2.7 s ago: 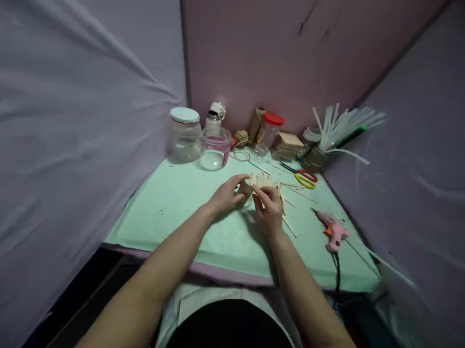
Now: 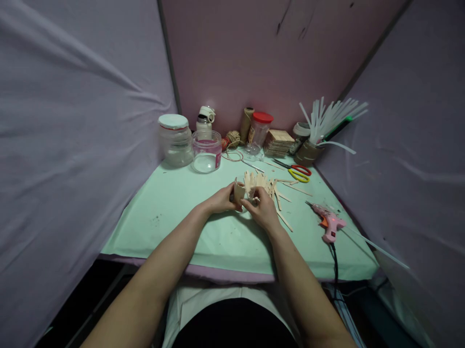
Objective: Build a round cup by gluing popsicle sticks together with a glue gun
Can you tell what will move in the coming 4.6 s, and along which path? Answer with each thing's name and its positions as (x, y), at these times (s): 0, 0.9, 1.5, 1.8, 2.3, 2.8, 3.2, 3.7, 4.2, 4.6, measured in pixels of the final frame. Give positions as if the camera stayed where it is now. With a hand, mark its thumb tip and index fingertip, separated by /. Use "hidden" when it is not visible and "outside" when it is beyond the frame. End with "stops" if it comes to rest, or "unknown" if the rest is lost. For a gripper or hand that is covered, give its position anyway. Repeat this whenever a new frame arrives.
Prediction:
clear plastic cup partly covered with popsicle sticks: (242, 194) (241, 192) (253, 195) (253, 195) (250, 196) (242, 196) (244, 195) (245, 190) (241, 186) (241, 185)
right hand: (242, 199)/(249, 193) (246, 196)/(249, 190) (260, 187)/(252, 185) (259, 188)/(251, 187) (255, 190)/(251, 187) (241, 200)/(250, 182) (240, 201)/(250, 182) (239, 207)/(251, 180) (286, 204)/(286, 200) (273, 208)/(275, 212)

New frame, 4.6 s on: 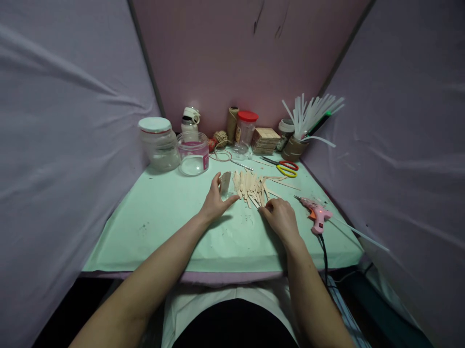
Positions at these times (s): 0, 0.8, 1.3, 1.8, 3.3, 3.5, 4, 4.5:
wooden popsicle stick: (256, 204) (261, 231) (251, 243) (254, 235) (238, 205) stops
pink hot glue gun: (318, 214) (318, 214) (318, 214) hidden (278, 223) (272, 224) stops
left hand: (238, 196)/(221, 172) (256, 221)/(255, 225) (256, 246)/(258, 245) (253, 246)/(253, 243) (241, 205)/(241, 205) (243, 206)/(242, 206) stops
right hand: (263, 206)/(266, 209) (281, 228)/(279, 234) (269, 228)/(267, 233) unknown

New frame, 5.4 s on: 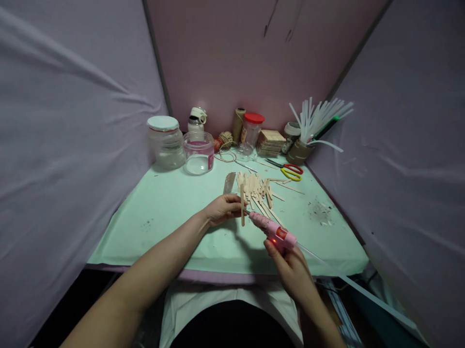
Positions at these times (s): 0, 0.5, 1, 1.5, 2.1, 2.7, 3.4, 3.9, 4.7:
clear plastic cup partly covered with popsicle sticks: (230, 184) (230, 184) (230, 184) (230, 184) (230, 184) (230, 184) (230, 184) (230, 184) (222, 195)
wooden popsicle stick: (243, 205) (243, 204) (242, 204) (242, 203) (242, 204) (243, 207) (247, 203) (252, 203) (242, 194)
pink hot glue gun: (274, 232) (273, 234) (273, 238) (275, 240) (306, 225) (318, 215) (316, 219) stops
left hand: (247, 206)/(244, 205) (247, 206)/(245, 204) (246, 205)/(244, 204) (246, 205)/(243, 203) (247, 206)/(244, 204) (247, 207)/(245, 206) (249, 206)/(251, 207) (228, 195)/(220, 164) (229, 180)/(230, 184)
right hand: (264, 241)/(260, 225) (264, 244)/(261, 226) (266, 248)/(259, 235) (266, 251)/(259, 234) (299, 227)/(291, 230) (314, 220)/(316, 229) (253, 196)/(253, 200) (264, 192)/(263, 197) (254, 179)/(252, 182)

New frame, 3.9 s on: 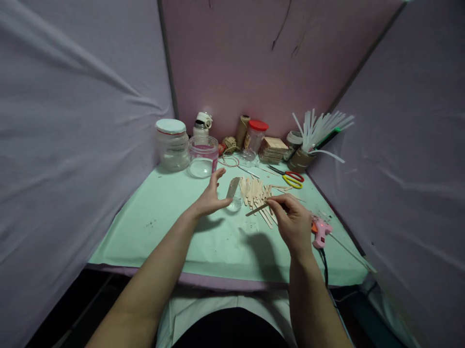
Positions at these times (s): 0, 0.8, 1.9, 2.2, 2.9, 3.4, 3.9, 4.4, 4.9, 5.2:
clear plastic cup partly covered with popsicle sticks: (234, 194) (231, 201) (233, 208) (233, 208) (233, 208) (234, 207) (235, 206) (234, 202) (234, 196) (235, 197)
wooden popsicle stick: (258, 209) (248, 199) (242, 210) (242, 209) (242, 209) (242, 208) (242, 207) (240, 204) hidden hidden
left hand: (233, 199)/(226, 169) (235, 185)/(235, 189) (242, 188)/(241, 193) (243, 188)/(240, 194) (242, 188)/(240, 195) (241, 185)/(237, 193) (242, 185)/(236, 192) (241, 189)/(236, 192) (237, 196)/(236, 193) (237, 196)/(238, 193)
right hand: (270, 199)/(269, 203) (260, 185)/(258, 188) (244, 188)/(244, 193) (243, 188)/(244, 194) (242, 188)/(243, 195) (242, 187)/(241, 189) (242, 187)/(241, 188) (242, 187)/(240, 187) (245, 193)/(239, 188) (243, 192)/(238, 187)

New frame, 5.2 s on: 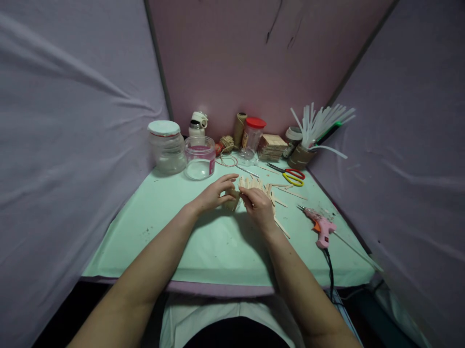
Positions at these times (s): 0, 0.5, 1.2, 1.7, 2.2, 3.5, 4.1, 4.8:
left hand: (235, 198)/(236, 195) (236, 202)/(240, 187) (237, 202)/(236, 184) (235, 209)/(235, 186) (234, 209)/(235, 186) (234, 207)/(236, 187) (236, 208)/(236, 185) (237, 206)/(234, 183)
right hand: (241, 193)/(235, 189) (242, 195)/(236, 189) (246, 191)/(245, 177) (245, 194)/(238, 189) (242, 195)/(236, 196) (244, 195)/(239, 194) (241, 201)/(242, 183) (237, 203)/(247, 178)

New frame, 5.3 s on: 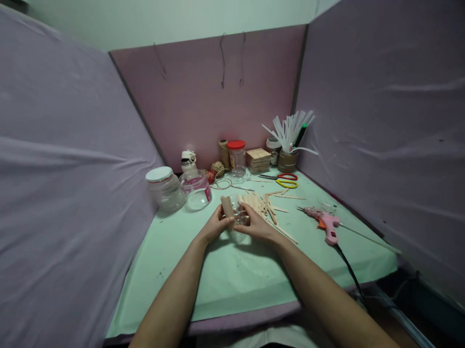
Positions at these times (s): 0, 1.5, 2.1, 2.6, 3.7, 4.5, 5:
clear plastic cup partly covered with popsicle sticks: (232, 213) (232, 216) (232, 218) (231, 217) (228, 220) stops
left hand: (234, 218)/(232, 205) (229, 229)/(233, 207) (229, 232)/(233, 216) (219, 220)/(221, 201) (220, 202)/(232, 208) (215, 202)/(232, 207) (220, 202)/(237, 210)
right hand: (233, 227)/(236, 203) (239, 231)/(238, 204) (244, 229)/(238, 215) (241, 229)/(238, 213) (237, 231)/(232, 217) (235, 234)/(230, 220) (238, 232)/(233, 220)

